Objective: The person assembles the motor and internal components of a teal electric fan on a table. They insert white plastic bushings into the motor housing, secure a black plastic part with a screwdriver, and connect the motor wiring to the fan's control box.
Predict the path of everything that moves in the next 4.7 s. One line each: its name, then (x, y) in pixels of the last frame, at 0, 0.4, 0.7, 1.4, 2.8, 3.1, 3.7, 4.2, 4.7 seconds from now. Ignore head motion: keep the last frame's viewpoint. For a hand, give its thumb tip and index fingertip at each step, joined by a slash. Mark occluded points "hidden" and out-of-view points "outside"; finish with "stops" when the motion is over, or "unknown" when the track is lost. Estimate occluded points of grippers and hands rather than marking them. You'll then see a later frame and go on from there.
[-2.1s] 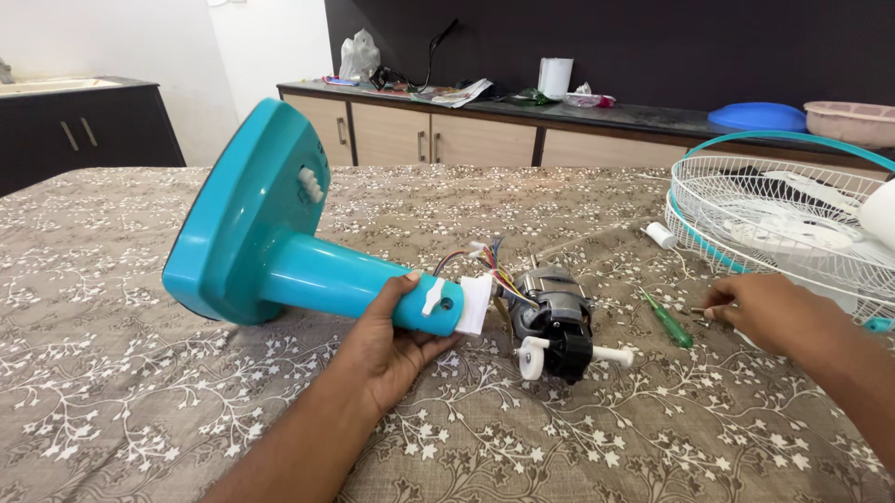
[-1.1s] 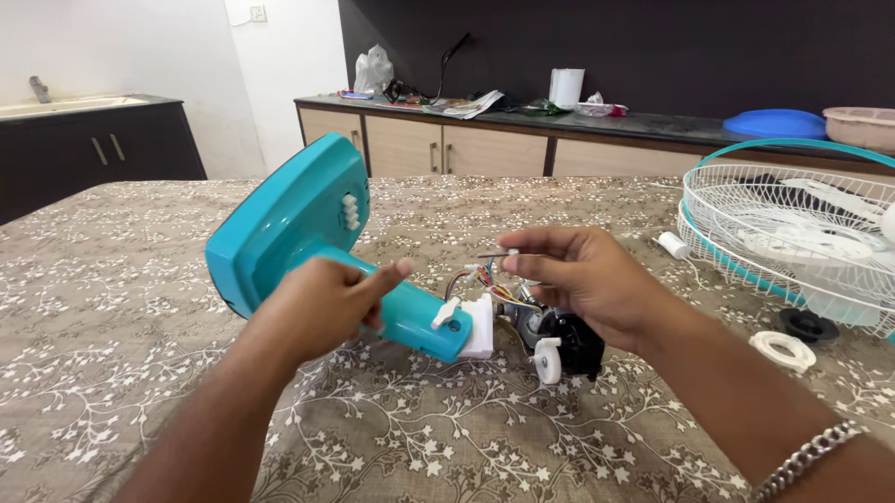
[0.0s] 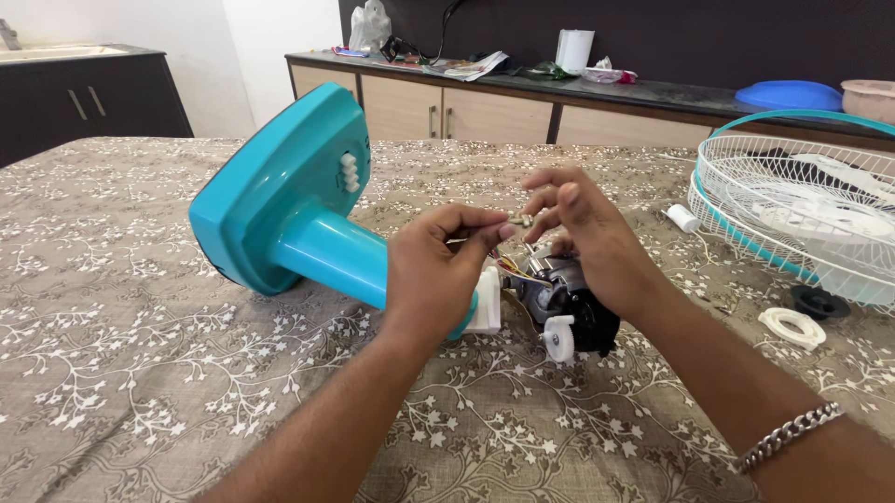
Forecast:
long metal bolt: (516, 221) (511, 223) (511, 225) (514, 224) (502, 252) (503, 259) (501, 255) (509, 251) (508, 250)
small metal nut: (520, 221) (516, 223) (515, 225) (515, 224) (515, 250) (515, 256) (511, 253) hidden hidden
left hand: (501, 230)/(503, 220) (493, 231)/(495, 219) (494, 234)/(497, 220) (496, 234)/(497, 220) (503, 266)/(498, 246) (508, 274)/(500, 255) (507, 271)/(499, 253) (507, 253)/(493, 254) (513, 247)/(502, 253)
right hand: (568, 187)/(523, 205) (577, 192)/(519, 228) (578, 188)/(524, 238) (574, 188)/(524, 223) (541, 246)/(528, 240) (534, 256)/(523, 252) (532, 254)/(522, 245) (524, 279)/(522, 255) (528, 271)/(522, 255)

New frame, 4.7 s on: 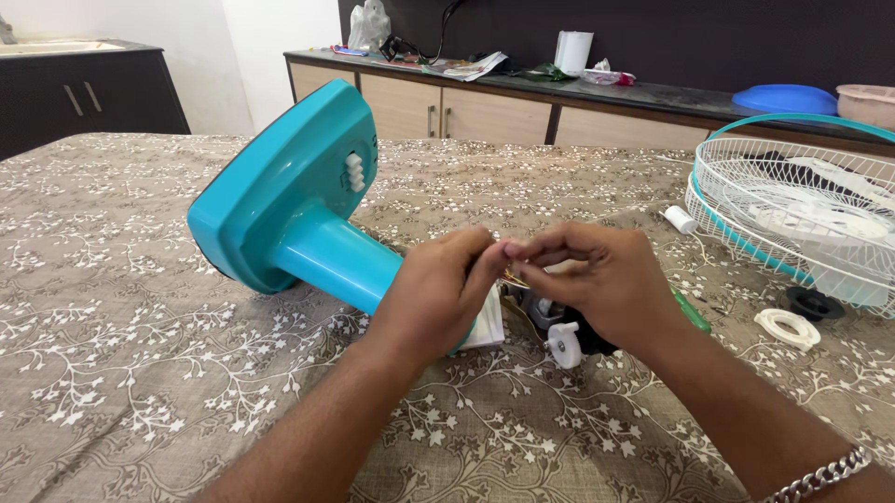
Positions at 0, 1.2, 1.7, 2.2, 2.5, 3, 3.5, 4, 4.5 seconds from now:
left hand: (511, 249)/(500, 254) (501, 284)/(492, 256) (510, 306)/(485, 275) (517, 308)/(488, 282) (513, 299)/(487, 264) (510, 295)/(470, 290) (507, 283)/(479, 252) (500, 250)/(481, 258) (500, 254)/(483, 263)
right hand: (526, 272)/(520, 256) (535, 269)/(522, 255) (536, 268)/(521, 256) (541, 263)/(527, 253) (541, 265)/(526, 253) (542, 263)/(529, 252) (542, 260)/(531, 251) (526, 266)/(515, 242) (525, 267)/(511, 247)

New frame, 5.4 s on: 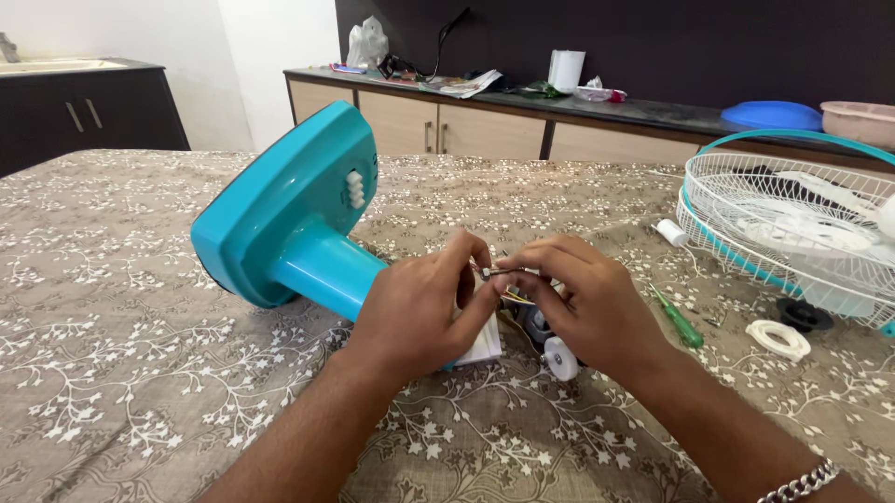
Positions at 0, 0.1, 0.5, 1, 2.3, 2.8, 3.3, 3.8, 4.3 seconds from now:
teal fan base with stand: (308, 233) (308, 233) (308, 233) (308, 233) (310, 236) (308, 231) (294, 233) (288, 228) (298, 217)
silver and black fan motor: (544, 330) (544, 330) (544, 330) (544, 330) (544, 330) (579, 316) (574, 326) stops
long metal bolt: (509, 271) (511, 268) (500, 262) (568, 254) (590, 276) hidden hidden hidden hidden
small metal nut: (485, 274) (491, 277) (512, 287) (538, 300) hidden hidden hidden hidden hidden
white plastic wing knob: hidden hidden hidden hidden (440, 320) (439, 304) (442, 286) (446, 282) (451, 286)
left hand: (498, 279)/(477, 268) (497, 277)/(476, 272) (490, 263)/(473, 282) (522, 282)/(525, 266) (413, 295)/(408, 307) (416, 289)/(415, 300) (430, 278)/(435, 283) (431, 276)/(434, 277) (436, 277)/(443, 282)
right hand: (516, 282)/(506, 262) (516, 284)/(506, 263) (521, 283)/(510, 259) (592, 234)/(552, 252) (586, 275)/(599, 279) (537, 272)/(589, 248) (543, 271)/(580, 276) (564, 259)/(592, 273) (568, 260)/(589, 280)

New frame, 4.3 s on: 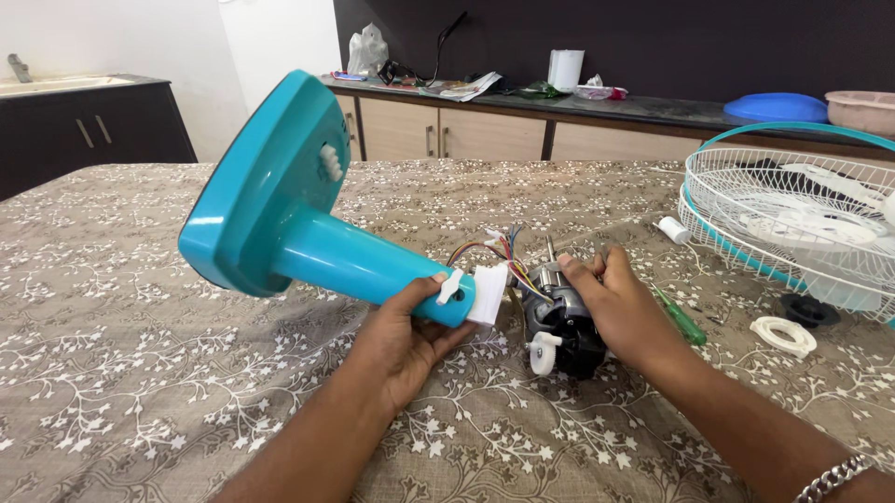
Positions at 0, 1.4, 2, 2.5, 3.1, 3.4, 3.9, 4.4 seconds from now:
silver and black fan motor: (562, 320) (568, 337) (568, 337) (568, 337) (568, 337) (568, 337) (571, 347) (566, 346)
long metal bolt: hidden (443, 263) (452, 256) (460, 250) (460, 253) (482, 234) (512, 243) (507, 250)
right hand: (565, 257)/(587, 276) (444, 304)/(455, 268) (444, 276)/(492, 263) (459, 315)/(466, 267) (445, 317)/(464, 258) (453, 317)/(483, 252) (486, 320)/(515, 260) (482, 306)/(507, 269)

